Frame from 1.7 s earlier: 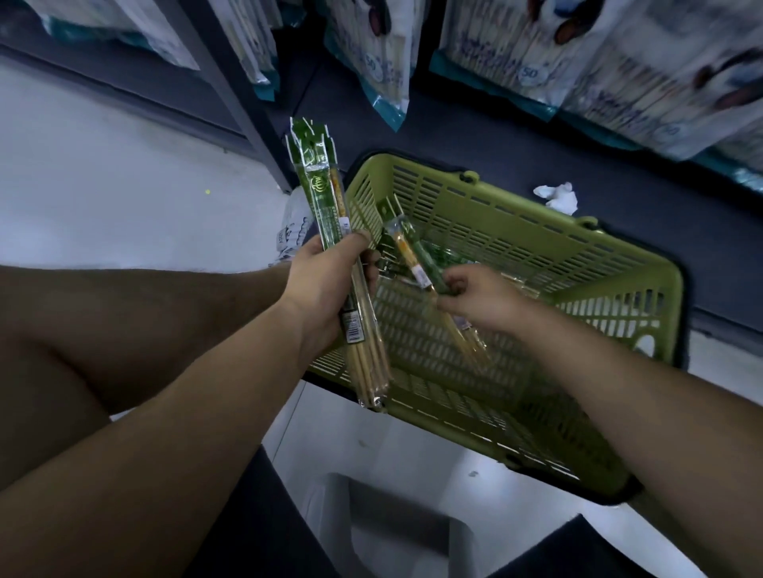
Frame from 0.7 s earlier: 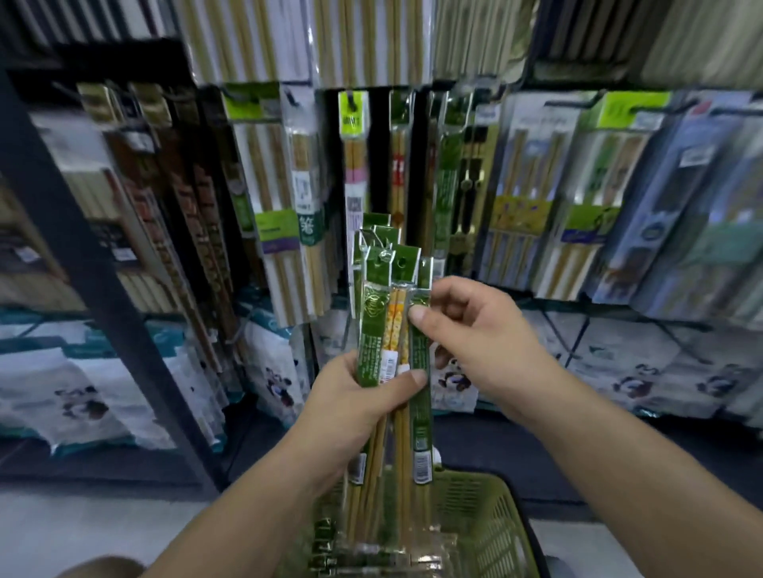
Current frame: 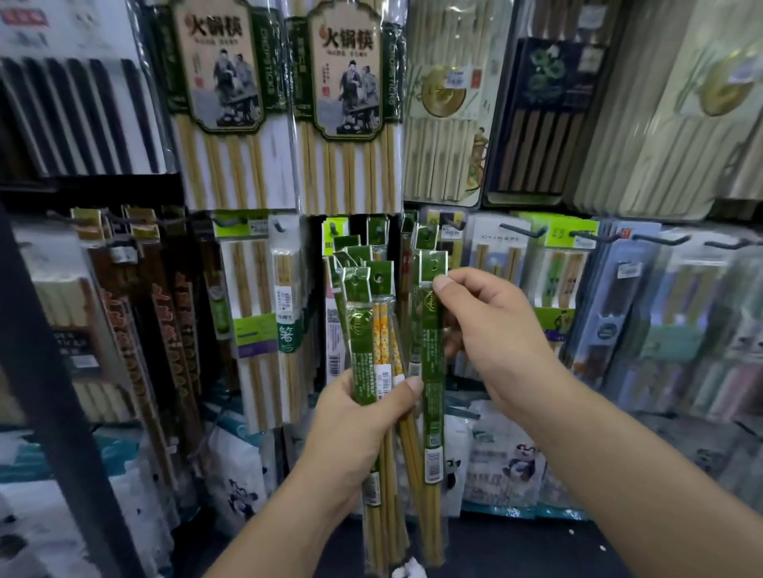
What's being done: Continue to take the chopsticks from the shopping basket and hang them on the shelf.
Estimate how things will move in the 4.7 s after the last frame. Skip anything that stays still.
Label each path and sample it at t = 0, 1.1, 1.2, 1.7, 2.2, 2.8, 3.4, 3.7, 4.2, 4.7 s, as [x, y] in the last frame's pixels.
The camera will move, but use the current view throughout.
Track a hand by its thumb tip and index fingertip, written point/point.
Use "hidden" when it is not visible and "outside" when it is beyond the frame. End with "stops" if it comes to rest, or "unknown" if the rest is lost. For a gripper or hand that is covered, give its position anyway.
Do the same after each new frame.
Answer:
bunch of green-topped chopstick packs: [373, 411] [356, 388] [356, 388] [357, 390] [349, 388] [315, 390] [319, 392] [326, 387] [313, 380] [317, 382]
green-label chopstick pack: [433, 405] [427, 348] [426, 348] [432, 327] [398, 324] [398, 324] [398, 324] hidden hidden hidden
orange-patterned chopstick pack: hidden hidden hidden hidden [373, 392] [381, 348] [360, 324] [366, 318] hidden hidden
orange-patterned chopstick pack with red seal: hidden hidden hidden hidden hidden [319, 390] [327, 392] [336, 392] [373, 356] [373, 352]
left hand: [421, 381]/[409, 364] [395, 364]/[385, 358] [392, 364]/[383, 364] [394, 361]/[382, 352] [394, 363]/[383, 353] [354, 351]/[345, 352] [359, 355]/[348, 362] [371, 361]/[360, 360] [329, 338]/[340, 364] [332, 342]/[346, 360]
right hand: [435, 277]/[424, 299] [439, 239]/[441, 268] [438, 238]/[441, 266] [437, 242]/[450, 277] [370, 289]/[365, 292] [388, 231]/[386, 265] [379, 247]/[379, 274] [342, 275]/[343, 289] [391, 230]/[396, 265] [392, 231]/[404, 267]

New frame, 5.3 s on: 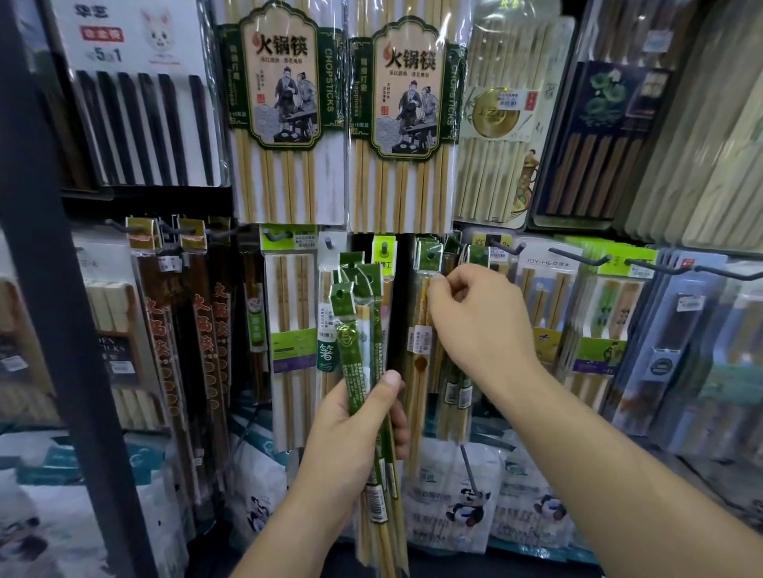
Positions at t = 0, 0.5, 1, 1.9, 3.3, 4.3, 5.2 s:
bunch of green-topped chopstick packs: [371, 415] [382, 424] [379, 424] [385, 424] [366, 415] [387, 429] [380, 433]
orange-patterned chopstick pack with red seal: [418, 358] [421, 340] hidden hidden hidden hidden hidden
green-label chopstick pack: hidden [395, 418] [411, 413] [477, 372] [461, 354] stops
green-label chopstick pack: hidden hidden hidden [403, 424] [427, 379] [424, 336] [424, 336]
left hand: [400, 377]/[403, 397] [415, 390]/[417, 404] [405, 378]/[414, 390] [407, 386]/[414, 398] [389, 378]/[404, 384] [422, 396]/[425, 419] [406, 388]/[426, 403]
right hand: [438, 272]/[442, 305] [401, 306]/[398, 322] [430, 292]/[427, 309] [486, 262]/[484, 289] [446, 255]/[438, 283] [413, 318]/[405, 328] [491, 273]/[482, 283]

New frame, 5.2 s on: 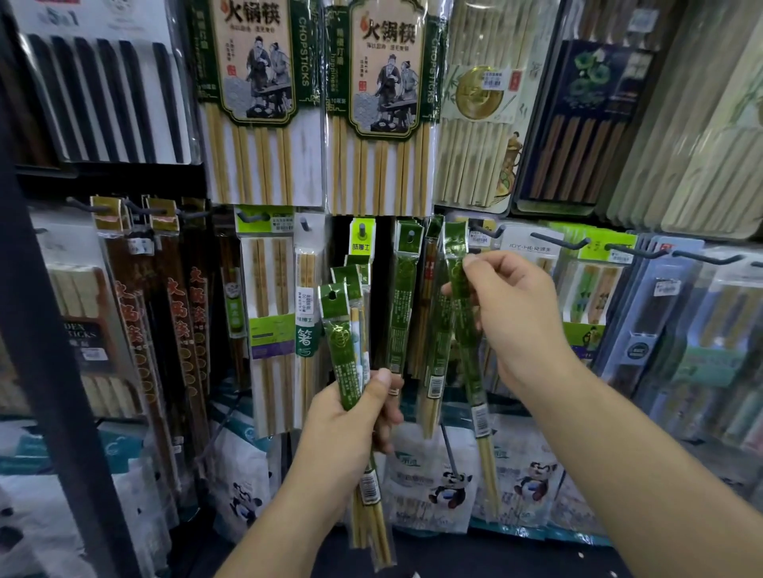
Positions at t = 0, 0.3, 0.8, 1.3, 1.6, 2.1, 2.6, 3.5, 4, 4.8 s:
bunch of green-topped chopstick packs: [356, 417] [362, 414] [366, 413] [366, 412] [366, 409] [366, 412] [373, 409] [377, 405] hidden hidden
green-label chopstick pack: [475, 375] [460, 377] [453, 386] [439, 338] [439, 338] hidden hidden hidden hidden hidden
green-label chopstick pack: hidden [359, 420] [366, 419] [382, 417] [397, 402] [443, 370] [447, 367] [444, 345] [442, 352] hidden
blue-patterned chopstick pack: hidden hidden hidden [366, 400] [367, 403] [366, 406] [374, 406] [384, 399] [403, 391] [446, 352]
left hand: [384, 372]/[404, 387] [400, 378]/[399, 392] [368, 358]/[400, 388] [386, 359]/[402, 387] [376, 361]/[403, 394] [362, 370]/[392, 388] [371, 368]/[404, 384] [392, 368]/[402, 388] [396, 373]/[414, 388] [382, 370]/[403, 389]
right hand: [470, 255]/[461, 266] [473, 246]/[468, 247] [468, 245]/[463, 272] [407, 297]/[405, 321] [431, 280]/[425, 296] [473, 247]/[472, 284] [473, 252]/[478, 286] [468, 252]/[471, 271] [433, 273]/[420, 300] [476, 236]/[479, 272]

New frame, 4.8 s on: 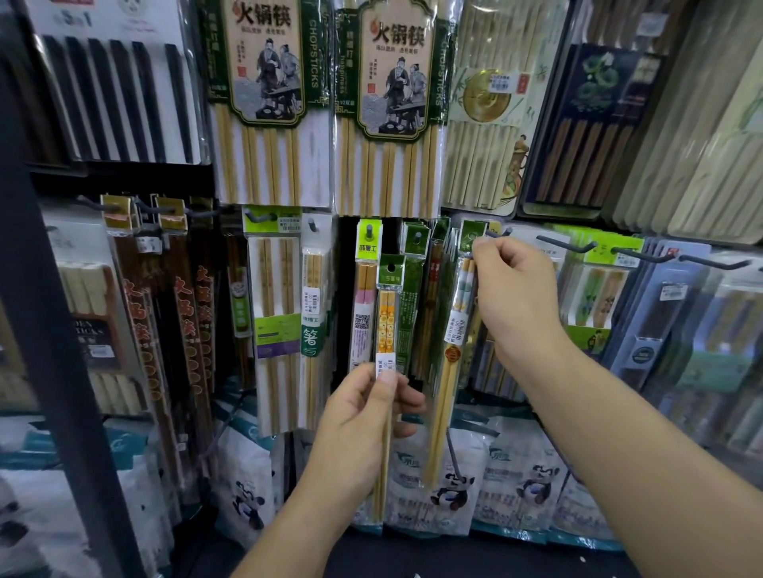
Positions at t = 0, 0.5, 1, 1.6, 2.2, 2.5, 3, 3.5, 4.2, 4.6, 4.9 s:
orange-patterned chopstick pack: [385, 387] [386, 387] [447, 385] [455, 368] [460, 339] [451, 329] [441, 316] [448, 317] hidden hidden hidden
left hand: [388, 371]/[408, 390] [392, 369]/[415, 379] [462, 360]/[479, 356] [458, 340]/[476, 358] [472, 310]/[446, 286] [468, 278]/[433, 264] [456, 263]/[431, 259] [493, 417]/[448, 371] outside outside outside
right hand: [483, 239]/[485, 274] [477, 252]/[478, 284] [481, 252]/[475, 266] [476, 246]/[486, 282] [465, 324]/[470, 287] [444, 342]/[458, 287] [440, 322]/[445, 278] [466, 379]/[464, 348] outside outside outside

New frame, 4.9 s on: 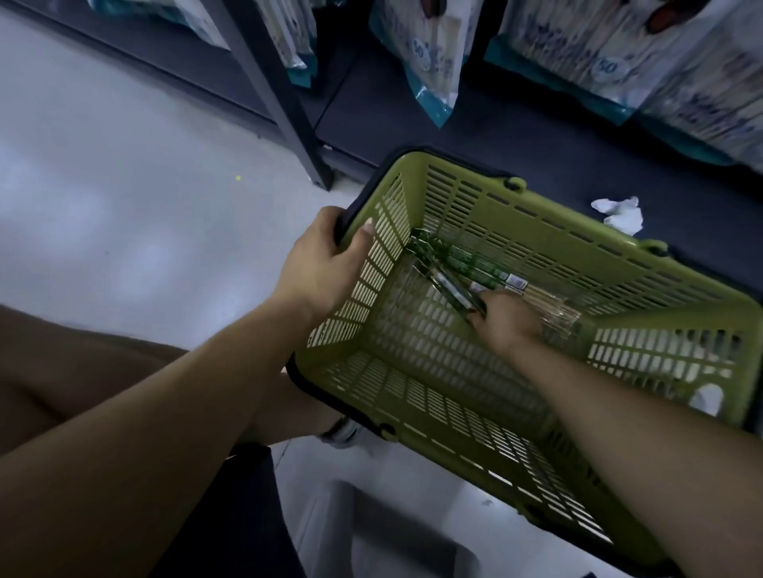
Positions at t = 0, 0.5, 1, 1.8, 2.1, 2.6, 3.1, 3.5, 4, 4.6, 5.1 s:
bunch of assorted chopstick packs: [475, 310] [432, 297] [359, 257] [377, 268] [403, 287] [436, 319] [407, 301] [388, 295] [391, 296] [408, 295] [618, 269]
pair of green-label chopstick packs: hidden hidden [482, 306] [474, 304] [464, 298] [450, 336] [425, 331] [408, 321] [413, 321] [426, 323] hidden
blue-patterned chopstick pack: hidden hidden hidden hidden hidden hidden [501, 289] [501, 289] [491, 311] [515, 302] outside
left hand: [369, 221]/[355, 224] [439, 248]/[442, 265] [369, 203]/[368, 224] [389, 227]/[387, 241] [417, 237]/[418, 251] [448, 247]/[450, 264] [427, 255]/[429, 246] [403, 252]/[402, 250] [412, 253]/[410, 248] [426, 257]/[424, 253] outside/[727, 135]
right hand: [470, 311]/[478, 299] [415, 309]/[436, 322] [470, 314]/[485, 284] [463, 317]/[466, 304] [441, 298]/[457, 282] [422, 306]/[465, 320] [481, 302]/[489, 280] [495, 310]/[504, 280] [487, 317]/[492, 302] [487, 315]/[501, 322] [627, 270]/[704, 315]

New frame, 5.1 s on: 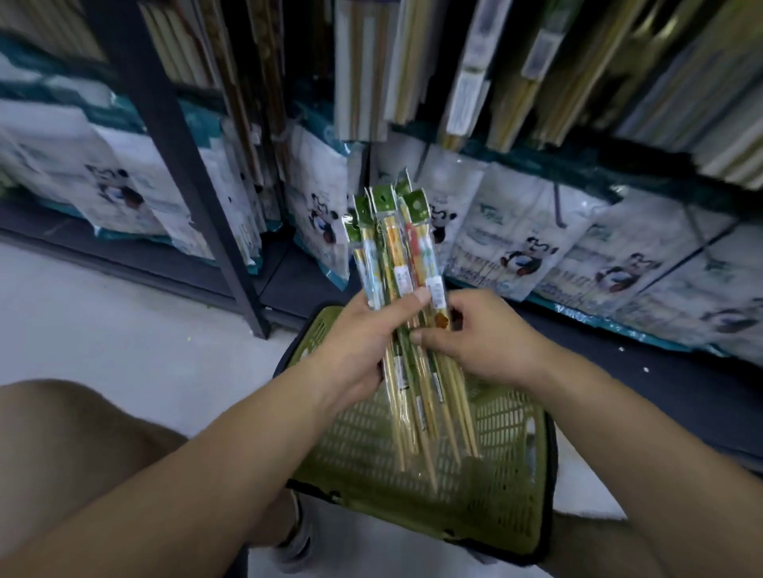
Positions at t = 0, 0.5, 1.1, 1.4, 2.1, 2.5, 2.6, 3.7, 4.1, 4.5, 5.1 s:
bunch of assorted chopstick packs: [408, 334] [516, 228] [572, 104] [550, 79] [540, 60] [538, 61] [536, 63] [520, 69] [524, 62] [520, 69] [528, 66]
blue-patterned chopstick pack: [441, 319] [606, 188] outside outside hidden hidden hidden hidden hidden hidden hidden
red-patterned chopstick pack: [429, 322] [548, 208] [628, 68] [615, 32] [604, 7] [602, 8] [601, 5] outside outside outside outside
left hand: [427, 298]/[425, 288] [574, 205]/[516, 189] [644, 91]/[623, 52] [639, 44]/[596, 14] [617, 27]/outside [616, 25]/outside [612, 27]/outside [584, 25]/[569, 7] [588, 26]/[575, 3] [584, 36]/outside [614, 30]/outside
right hand: [407, 332]/[430, 341] [511, 229]/[574, 205] outside outside outside outside outside outside outside outside outside

